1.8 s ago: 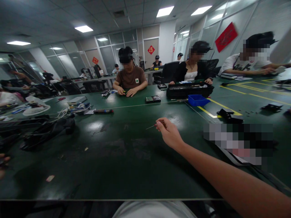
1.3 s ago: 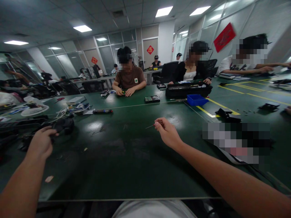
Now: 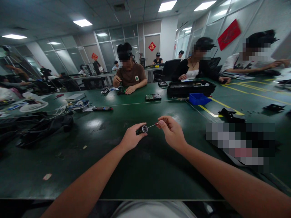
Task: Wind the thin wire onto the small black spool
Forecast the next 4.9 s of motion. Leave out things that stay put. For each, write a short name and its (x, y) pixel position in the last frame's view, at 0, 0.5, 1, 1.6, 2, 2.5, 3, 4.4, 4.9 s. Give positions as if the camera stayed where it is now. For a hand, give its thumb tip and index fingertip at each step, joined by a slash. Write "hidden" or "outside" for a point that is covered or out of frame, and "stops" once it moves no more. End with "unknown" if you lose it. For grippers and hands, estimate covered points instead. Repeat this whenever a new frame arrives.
right hand: (160, 121)/(158, 120) (156, 123)/(162, 128) (159, 122)/(156, 126) (163, 115)/(162, 120) (161, 117)/(160, 120) (160, 120)/(157, 124) (164, 114)/(163, 119) (159, 120)/(157, 124) (160, 121)/(158, 119)

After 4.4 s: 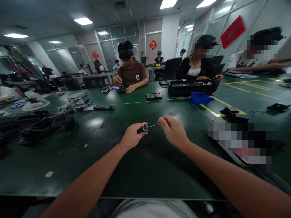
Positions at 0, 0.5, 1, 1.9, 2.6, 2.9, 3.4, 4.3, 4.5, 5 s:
right hand: (159, 119)/(158, 123) (161, 120)/(159, 118) (165, 113)/(163, 118) (160, 121)/(158, 122) (160, 120)/(158, 118) (167, 112)/(165, 118) (163, 116)/(161, 118) (160, 120)/(158, 120) (161, 119)/(159, 120) (167, 113)/(165, 117)

